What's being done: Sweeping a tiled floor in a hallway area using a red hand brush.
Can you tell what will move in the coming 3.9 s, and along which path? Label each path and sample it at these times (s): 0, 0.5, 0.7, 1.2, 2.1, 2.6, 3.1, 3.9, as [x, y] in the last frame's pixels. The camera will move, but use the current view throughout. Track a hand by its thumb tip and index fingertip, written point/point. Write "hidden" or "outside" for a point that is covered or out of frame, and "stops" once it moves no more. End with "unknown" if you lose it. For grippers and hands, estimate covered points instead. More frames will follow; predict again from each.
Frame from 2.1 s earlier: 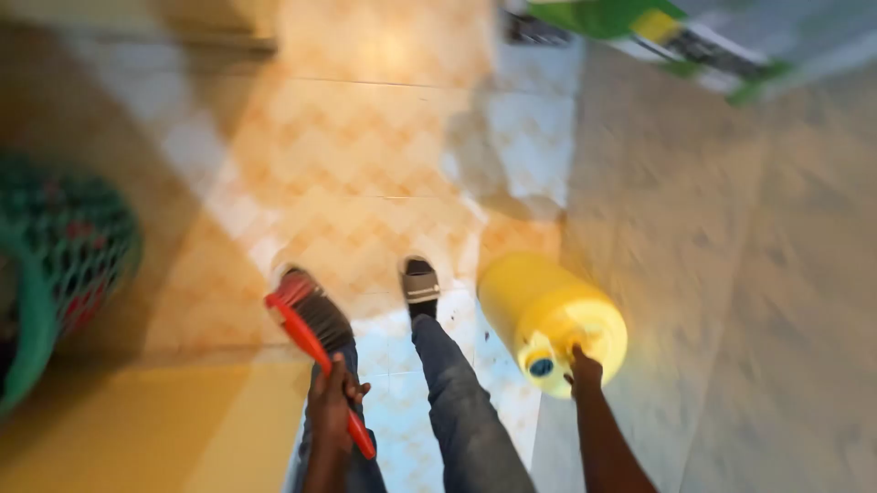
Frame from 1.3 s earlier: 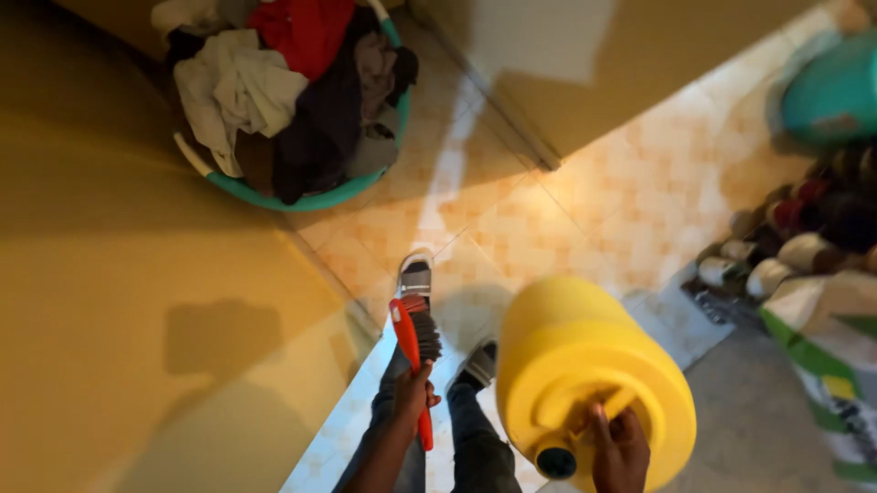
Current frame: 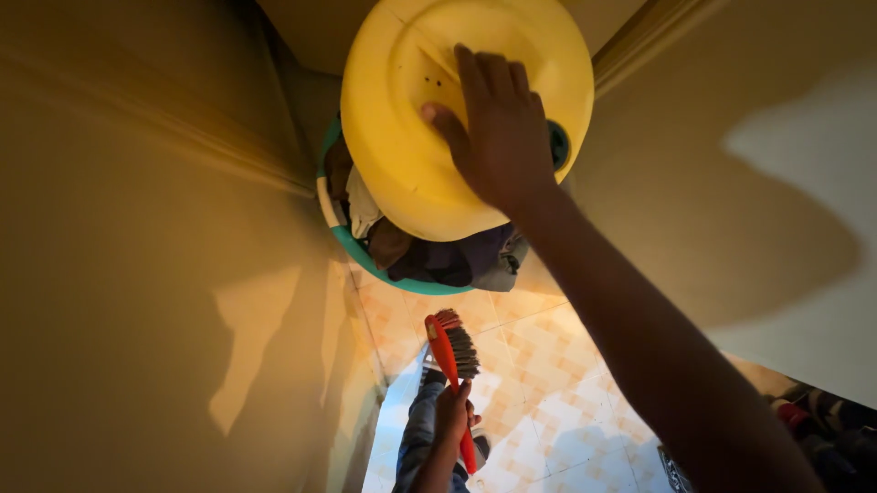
red hand brush: [449, 368] [454, 378] [479, 390] [554, 477] [376, 296] [483, 333] [380, 284] [400, 305]
yellow plastic jerrycan: [463, 110] [435, 107] [435, 107] [435, 107] hidden hidden hidden hidden
left hand: [470, 380]/[470, 390] [466, 388]/[464, 405] [485, 403]/[484, 426] outside [413, 434]/[411, 417] [419, 423]/[416, 414] [408, 396]/[404, 388] [412, 389]/[407, 383]
right hand: [431, 113]/[461, 53] [637, 388]/[630, 376] [572, 471]/[564, 460] outside [382, 319]/[383, 321] [479, 359]/[478, 360] [385, 289]/[385, 293] [413, 337]/[412, 313]

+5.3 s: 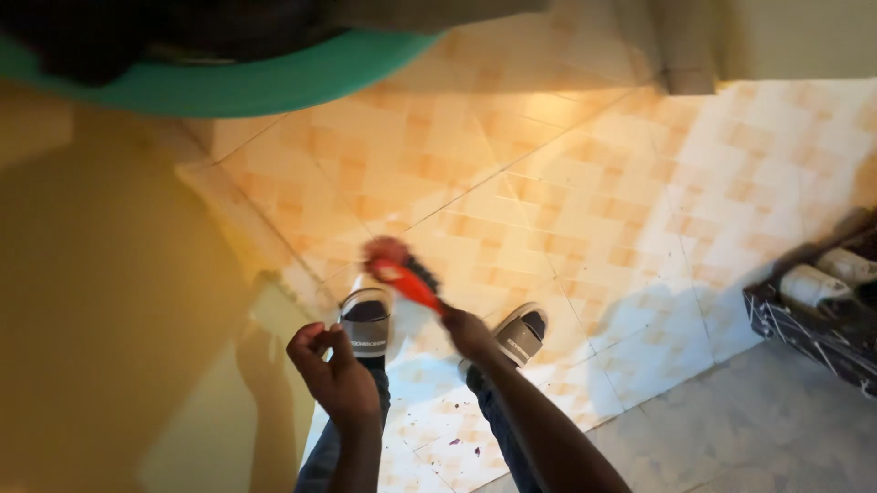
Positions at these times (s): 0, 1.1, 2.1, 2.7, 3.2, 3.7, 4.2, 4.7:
red hand brush: [412, 283] [598, 260] [679, 218] outside [661, 124] outside outside [684, 162]
left hand: [339, 330]/[323, 329] [481, 370]/[471, 364] [554, 279]/[543, 278] [527, 208]/[510, 203] [574, 227]/[565, 223] [527, 217]/[513, 208] [522, 205]/[514, 200] [545, 262]/[534, 264]
right hand: [445, 317]/[443, 303] [597, 313]/[586, 319] [655, 246]/[636, 254] outside [631, 166]/[648, 155] outside [531, 13]/[532, 24] [659, 200]/[664, 196]

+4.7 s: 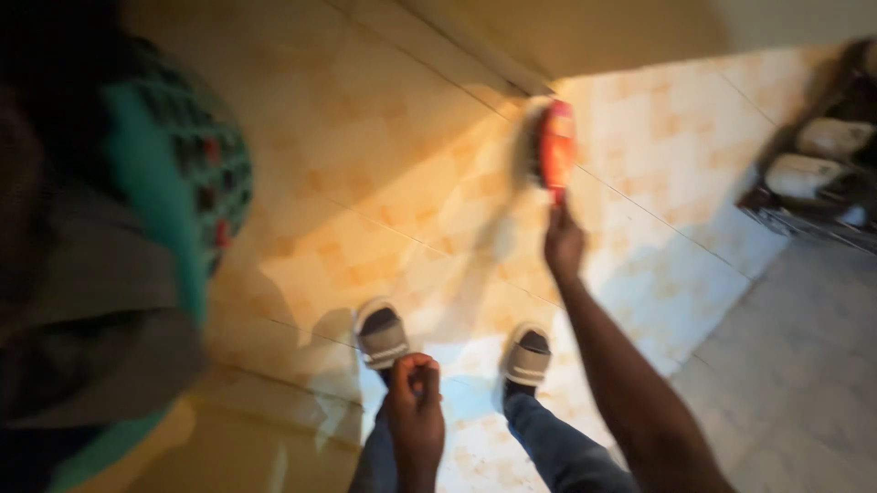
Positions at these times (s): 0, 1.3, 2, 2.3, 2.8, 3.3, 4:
red hand brush: [556, 159] [649, 260] outside outside outside [365, 444] [368, 428]
left hand: [433, 365]/[431, 366] [519, 426]/[510, 425] outside [705, 432]/[693, 430] outside/[598, 491] [527, 408]/[516, 401] [553, 376]/[543, 372]
right hand: [551, 207]/[559, 194] [664, 303]/[662, 304] outside outside outside [366, 422]/[354, 413] [370, 408]/[366, 405]

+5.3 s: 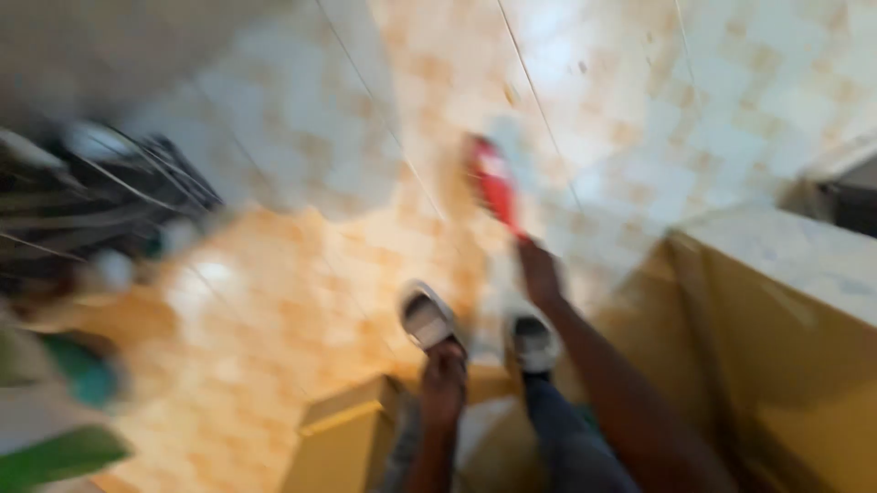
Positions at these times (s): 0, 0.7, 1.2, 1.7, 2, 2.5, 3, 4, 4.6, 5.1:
red hand brush: [496, 193] [711, 100] [645, 92] [742, 40] [563, 70] outside outside outside [457, 4] outside
left hand: [452, 353]/[454, 352] [484, 301]/[486, 302] [593, 247]/[590, 247] [676, 144]/[671, 155] [660, 138]/[656, 148] [646, 138]/[641, 145] [627, 127]/[623, 135] [577, 114]/[576, 111] [569, 120]/[567, 130] [561, 116]/[558, 127]
right hand: [522, 255]/[520, 241] [699, 148]/[703, 138] [667, 151]/[661, 163] [729, 89]/[722, 99] [595, 111]/[598, 125] outside/[776, 9] [694, 21]/[695, 15] [603, 3]/[596, 7] [493, 40]/[507, 56] outside

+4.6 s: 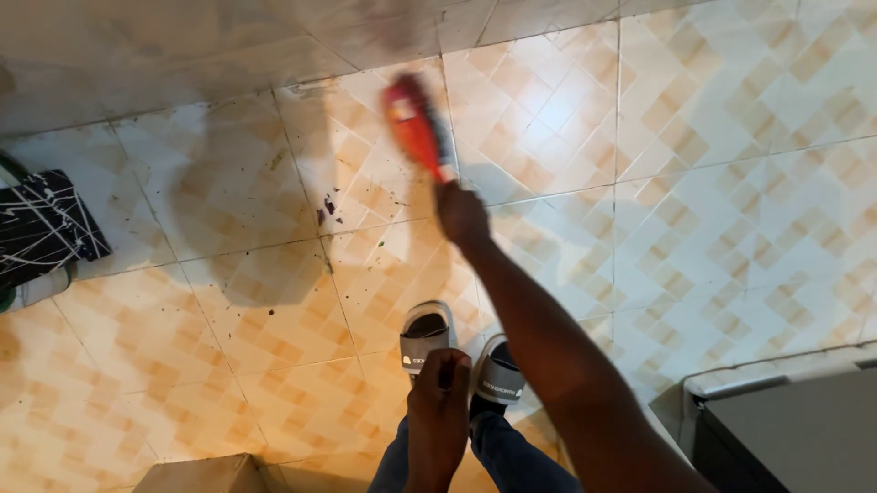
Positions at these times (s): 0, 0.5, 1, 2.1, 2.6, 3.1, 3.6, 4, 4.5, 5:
red hand brush: [422, 137] [767, 109] [480, 113] [482, 198] [373, 235] [591, 282] [379, 278] [430, 291] [269, 329] [236, 463]
left hand: [462, 362]/[461, 363] [457, 350]/[455, 352] [458, 352]/[458, 354] [406, 409]/[410, 406] [393, 437]/[397, 431] outside outside outside outside outside
right hand: [446, 185]/[458, 198] [739, 144]/[732, 159] [490, 168]/[495, 145] [493, 264]/[495, 268] [388, 288]/[405, 292] [581, 325]/[591, 330] [371, 312]/[379, 327] [428, 330]/[426, 343] [291, 366]/[309, 372] [257, 469]/[280, 452]

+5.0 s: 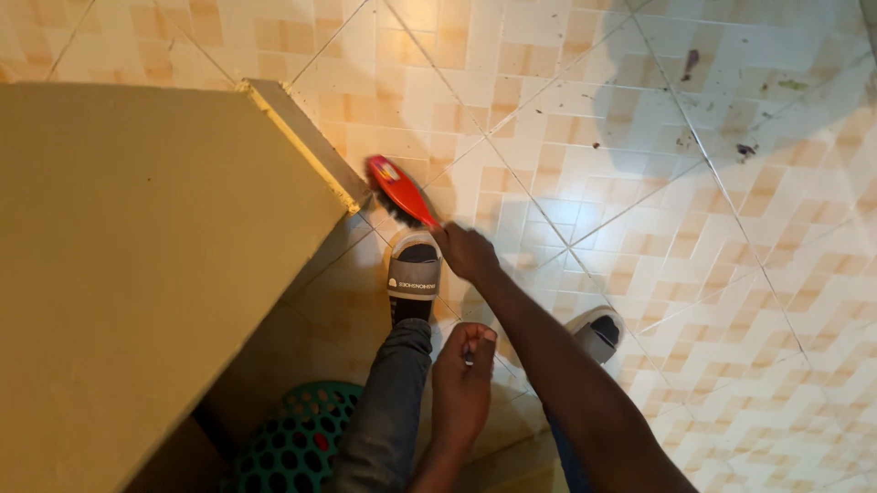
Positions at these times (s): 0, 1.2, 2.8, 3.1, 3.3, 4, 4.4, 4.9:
red hand brush: [408, 200] [443, 96] hidden outside hidden hidden hidden hidden
left hand: [491, 335]/[494, 344] [459, 303]/[461, 308] outside outside unknown
right hand: [437, 231]/[452, 238] [487, 157]/[494, 158] unknown

